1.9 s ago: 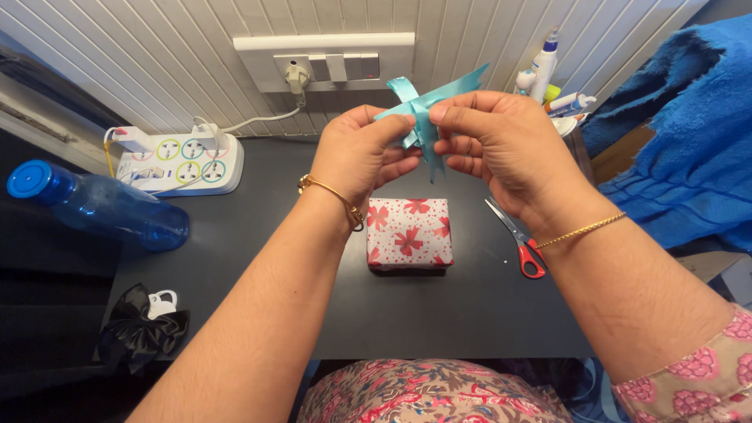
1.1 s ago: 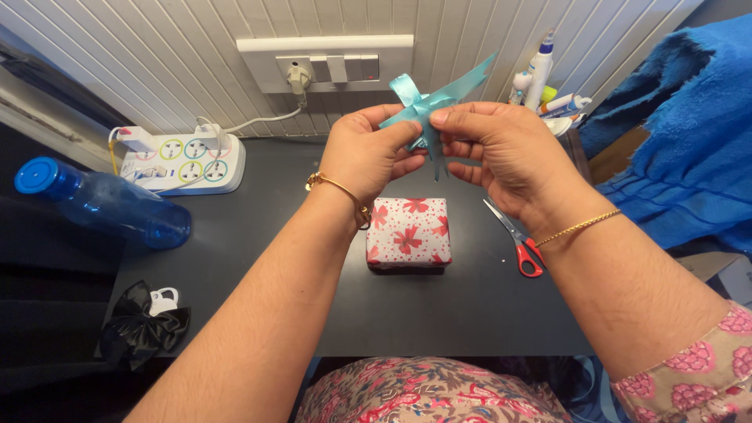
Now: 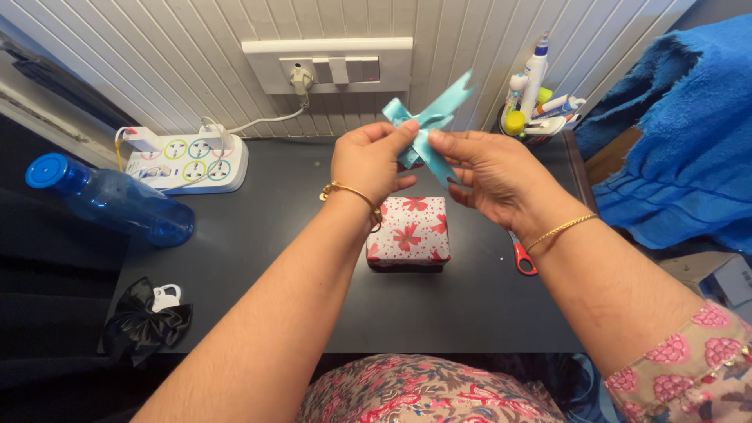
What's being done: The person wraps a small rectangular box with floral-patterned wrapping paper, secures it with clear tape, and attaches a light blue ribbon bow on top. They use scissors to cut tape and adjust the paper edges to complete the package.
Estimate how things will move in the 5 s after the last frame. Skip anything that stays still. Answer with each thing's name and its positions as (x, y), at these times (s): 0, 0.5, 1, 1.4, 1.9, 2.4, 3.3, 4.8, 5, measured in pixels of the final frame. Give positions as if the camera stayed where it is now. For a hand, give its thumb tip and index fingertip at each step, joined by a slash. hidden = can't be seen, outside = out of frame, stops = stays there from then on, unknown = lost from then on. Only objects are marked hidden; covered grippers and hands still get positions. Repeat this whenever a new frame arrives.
light blue ribbon bow: (422, 132) (438, 131) (429, 147) (431, 157) (423, 158) (415, 194) (405, 229) (411, 222) (411, 222)
left hand: (417, 120)/(415, 139) (398, 114)/(408, 139) (410, 133)/(418, 138) (429, 150)/(429, 154) (410, 167)/(416, 159) (398, 197)/(404, 192) (394, 228)/(386, 225) (415, 275)/(409, 227) (415, 279)/(409, 227)
right hand: (437, 134)/(437, 144) (453, 134)/(461, 140) (441, 178)/(448, 162) (439, 171)/(438, 153) (443, 156)/(442, 162) (431, 194)/(432, 196) (415, 227)/(423, 228) (423, 229)/(430, 227) (426, 231)/(432, 229)

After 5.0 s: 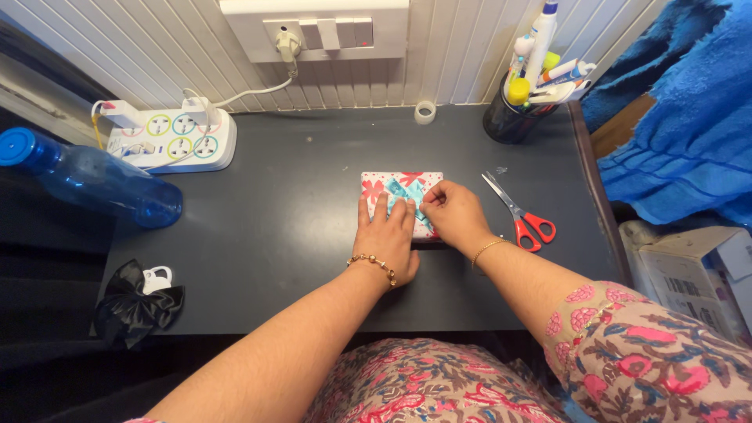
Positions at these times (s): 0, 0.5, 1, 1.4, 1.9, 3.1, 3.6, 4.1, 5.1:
light blue ribbon bow: (408, 196) (405, 200) (408, 194) (411, 185) (426, 157) (431, 134) (438, 105) (446, 80) (449, 62)
box wrapped in red and white floral paper: (402, 207) (402, 207) (406, 205) (408, 193) (426, 158) (429, 130) (437, 108) (449, 78) (447, 61)
left hand: (412, 255)/(407, 202) (375, 217)/(370, 193) (374, 202)/(378, 213) (371, 191)/(382, 198) (409, 153)/(400, 158) (417, 132)/(401, 135) (376, 87)/(409, 112) (387, 64)/(418, 85) (376, 48)/(413, 70)
right hand: (424, 206)/(430, 203) (453, 204)/(460, 197) (444, 212)/(441, 203) (453, 176)/(440, 190) (434, 146)/(449, 142) (443, 126)/(456, 116) (509, 80)/(471, 93) (437, 108)/(436, 69) (514, 38)/(503, 30)

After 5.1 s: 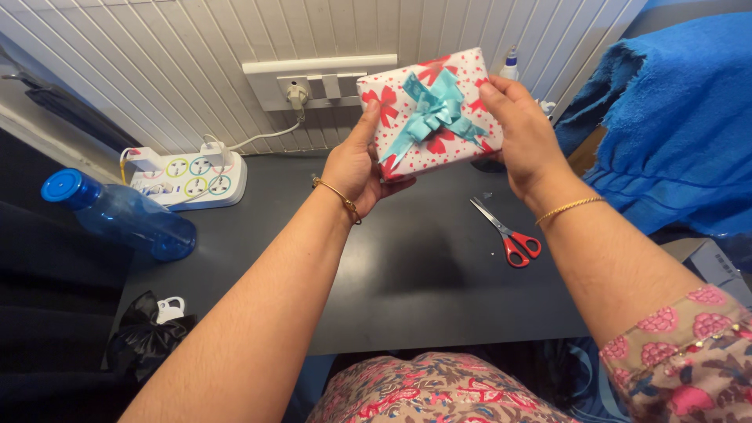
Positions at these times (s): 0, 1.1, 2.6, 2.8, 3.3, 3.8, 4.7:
light blue ribbon bow: (434, 110) (434, 125) (408, 140) (410, 147) (386, 156) (390, 163) hidden
box wrapped in red and white floral paper: (430, 114) (429, 131) (408, 148) (409, 157) (398, 153) (411, 158) (409, 162)
left hand: (372, 101)/(404, 117) (374, 114)/(403, 129) (366, 162)/(373, 160) (368, 170)/(376, 168) (358, 147)/(371, 162) (364, 152)/(333, 157) (387, 150)/(406, 167)
right hand: (486, 90)/(477, 83) (469, 112)/(457, 114) (467, 153)/(445, 160) (466, 161)/(446, 167) (441, 164)/(435, 151) (437, 164)/(444, 150) (414, 216)/(413, 172)

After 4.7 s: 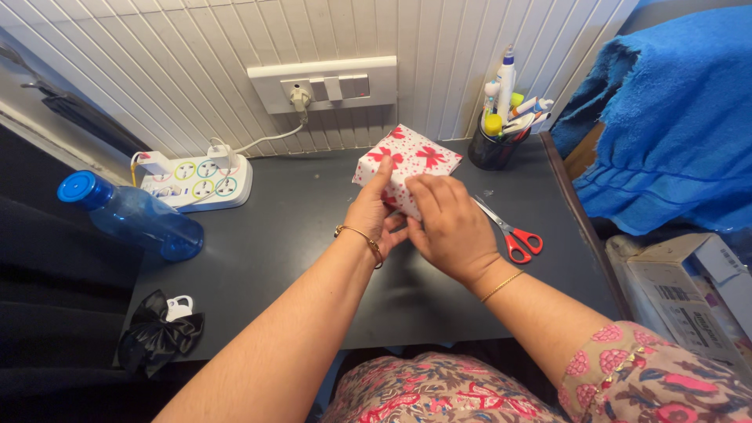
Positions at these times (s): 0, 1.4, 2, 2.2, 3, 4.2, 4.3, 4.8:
light blue ribbon bow: hidden hidden hidden hidden hidden (415, 146) (412, 151) (404, 185)
box wrapped in red and white floral paper: (407, 168) (394, 172) (407, 157) (407, 152) (405, 159) (407, 146) (404, 151) (400, 189)
left hand: (385, 157)/(404, 172) (352, 159)/(367, 175) (356, 145)/(372, 160) (367, 153)/(370, 148) (379, 169)/(373, 161) (374, 157)/(379, 156) (371, 159)/(376, 160) (360, 162)/(383, 171)
right hand: (413, 222)/(410, 179) (446, 181)/(434, 174) (459, 166)/(447, 156) (462, 160)/(453, 149) (424, 183)/(437, 151) (403, 223)/(383, 182) (400, 231)/(382, 189) (453, 165)/(464, 148)

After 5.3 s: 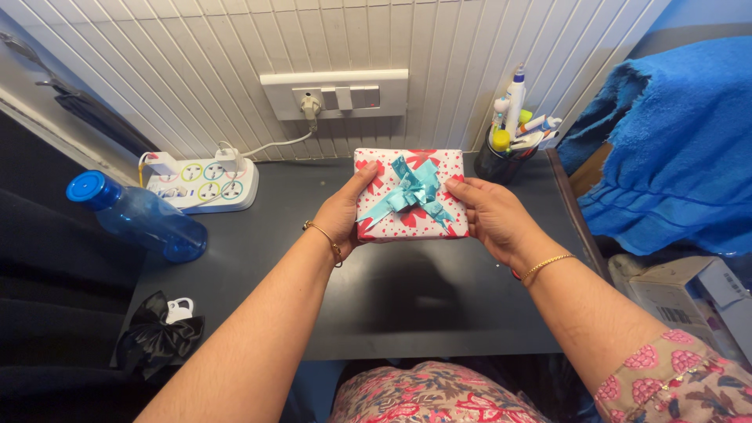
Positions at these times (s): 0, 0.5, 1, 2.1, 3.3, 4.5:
light blue ribbon bow: (414, 190) (416, 216) (415, 217) (389, 194) (372, 184) (414, 214)
box wrapped in red and white floral paper: (411, 195) (414, 201) (419, 192) (402, 193) (390, 200) (413, 222)
left hand: (372, 163)/(395, 177) (382, 203)/(382, 175) (377, 221)/(386, 174) (355, 178)/(379, 187) (363, 198)/(395, 218) (361, 198)/(380, 221)
right hand: (453, 181)/(440, 186) (454, 211)/(447, 182) (457, 214)/(448, 173) (473, 151)/(440, 165) (464, 152)/(426, 164) (451, 221)/(446, 215)

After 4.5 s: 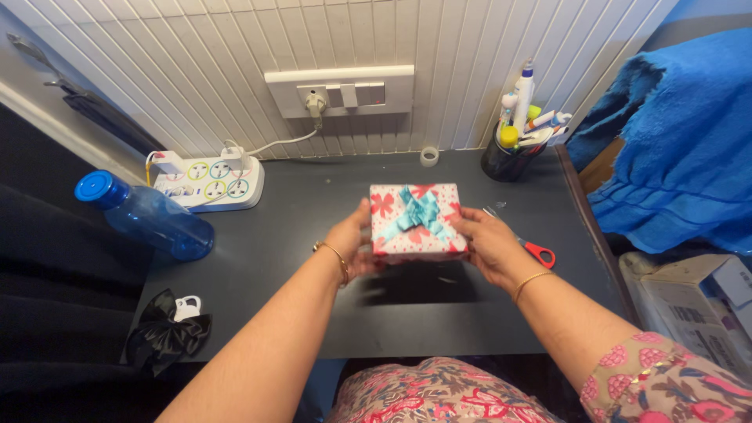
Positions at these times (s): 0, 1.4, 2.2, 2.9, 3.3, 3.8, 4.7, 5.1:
light blue ribbon bow: (418, 213) (416, 241) (412, 241) (413, 244) (411, 244) (410, 239) stops
box wrapped in red and white floral paper: (417, 221) (410, 243) stops
left hand: (365, 197)/(384, 220) (395, 247)/(386, 237) (397, 256)/(388, 247) (403, 262)/(406, 237) (394, 265)/(381, 250) (391, 267)/(383, 257) (376, 253)/(384, 257) (382, 257)/(384, 259)
right hand: (456, 220)/(450, 213) (440, 233)/(440, 228) (428, 251)/(430, 237) (424, 253)/(424, 239) (432, 276)/(443, 259) (433, 249)/(432, 238) (445, 254)/(434, 246) (442, 252)/(440, 248)

